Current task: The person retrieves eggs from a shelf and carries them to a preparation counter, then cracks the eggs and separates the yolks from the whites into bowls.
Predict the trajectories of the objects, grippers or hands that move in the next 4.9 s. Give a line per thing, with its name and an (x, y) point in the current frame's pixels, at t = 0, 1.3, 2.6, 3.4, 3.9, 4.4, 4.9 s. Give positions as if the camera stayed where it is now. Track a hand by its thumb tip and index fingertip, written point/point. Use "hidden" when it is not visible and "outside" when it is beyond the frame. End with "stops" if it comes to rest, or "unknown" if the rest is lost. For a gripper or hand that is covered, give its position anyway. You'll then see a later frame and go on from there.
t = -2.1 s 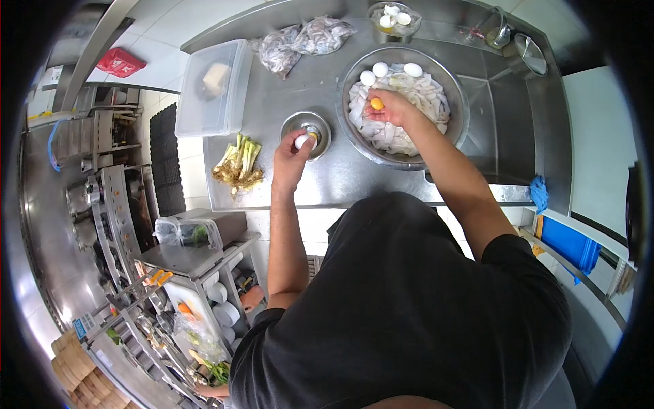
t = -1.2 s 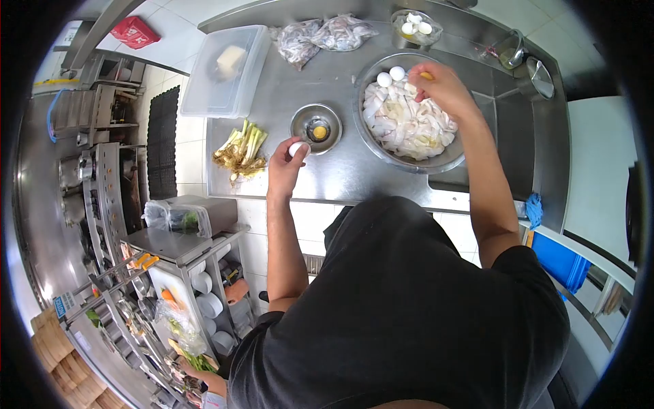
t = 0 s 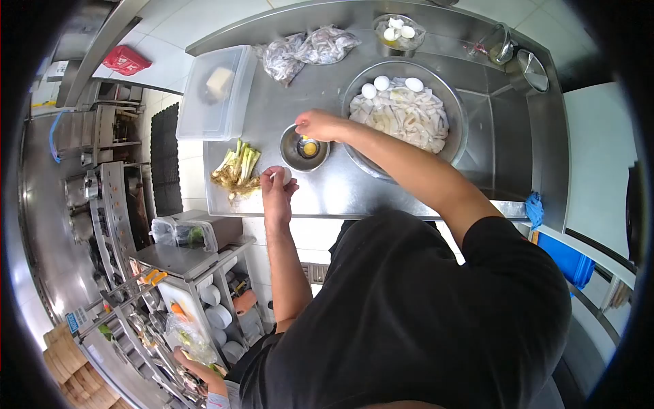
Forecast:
white egg: (282, 176) (394, 119) (383, 116) (380, 71) (376, 44) (324, 133) (324, 147)
white egg: (382, 83) (420, 107) (396, 111) (392, 108) (440, 42) hidden hidden
yellow egg yolk: hidden hidden (398, 119) (386, 118) (386, 118) (386, 118) (380, 118)
left hand: (279, 169)/(280, 169) (406, 128)/(398, 109) (395, 119)/(391, 103) (389, 114)/(392, 96) (396, 48)/(376, 31) (340, 130)/(331, 128) (341, 145)/(334, 143)
right hand: (299, 126)/(301, 123) (419, 112)/(421, 96) (406, 126)/(399, 112) (428, 112)/(425, 95) (422, 57)/(421, 48) (391, 108)/(389, 114) (371, 105)/(370, 114)

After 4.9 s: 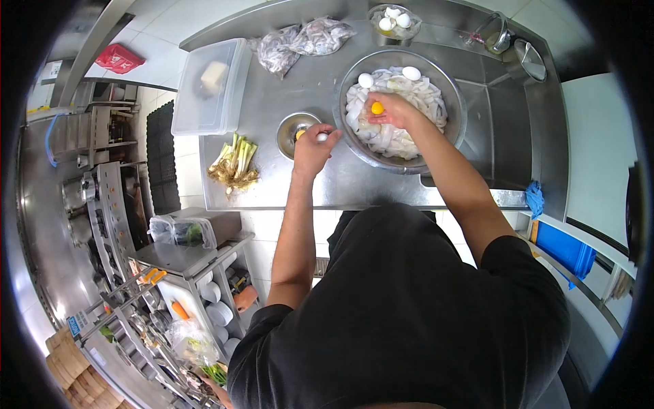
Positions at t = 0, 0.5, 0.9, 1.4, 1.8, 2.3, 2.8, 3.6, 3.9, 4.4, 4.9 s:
white egg: (321, 137) (312, 145) (318, 148) (348, 165) (348, 179) (349, 196) (368, 181) (363, 134) (380, 110) (385, 106) (376, 103)
white egg: (411, 74) (411, 74) (411, 74) (411, 74) (411, 74) (411, 74) (411, 74) (411, 73) (411, 66) (409, 92) (393, 105)
yellow egg yolk: (377, 107) (393, 96) (405, 63) (316, 86) (306, 133) stops
white eggshell piece: hidden hidden hidden hidden hidden (440, 88) (457, 82) hidden hidden hidden hidden
left hand: (338, 134)/(332, 132) (329, 139)/(323, 138) (335, 144)/(331, 142) (364, 162)/(360, 161) (346, 153)/(346, 166) (355, 187)/(355, 195) (371, 185)/(368, 180) (370, 142)/(362, 124) (385, 119)/(376, 100) (391, 118)/(388, 98) (394, 108)/(390, 95)
right hand: (368, 94)/(367, 103) (383, 102)/(385, 103) (394, 64)/(396, 67) (312, 93)/(314, 95) (354, 96)/(347, 87) (449, 102)/(450, 93) (456, 82)/(458, 78) (412, 79)/(415, 70) (408, 75)/(417, 62) (407, 100)/(411, 85) (401, 100)/(393, 100)

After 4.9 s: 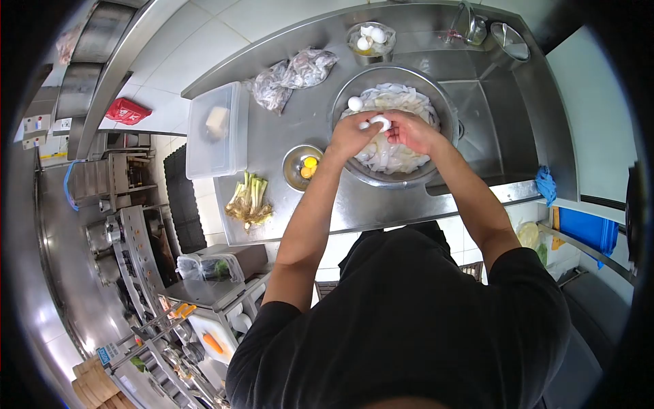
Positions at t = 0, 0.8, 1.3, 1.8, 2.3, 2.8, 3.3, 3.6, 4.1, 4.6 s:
white egg: (364, 125) (363, 123) (355, 127) (346, 132) (336, 138) (318, 222) (307, 231) (311, 232) stops
white egg: (381, 123) (379, 119) (376, 112) (374, 106) (370, 31) (376, 36) stops
left hand: (380, 126)/(375, 114) (374, 124)/(371, 115) (367, 120)/(367, 109) (372, 116)/(367, 110) (348, 131)/(349, 129) (322, 210)/(326, 207) (309, 218)/(311, 214) (312, 218)/(314, 214) stops
right hand: (386, 116)/(380, 119) (386, 126)/(376, 116) (395, 118)/(382, 108) (380, 113)/(373, 97) (372, 27)/(372, 21) (390, 88)/(390, 85) (395, 115)/(394, 119) (387, 116)/(385, 123) (370, 111)/(368, 122) (362, 119)/(363, 125)

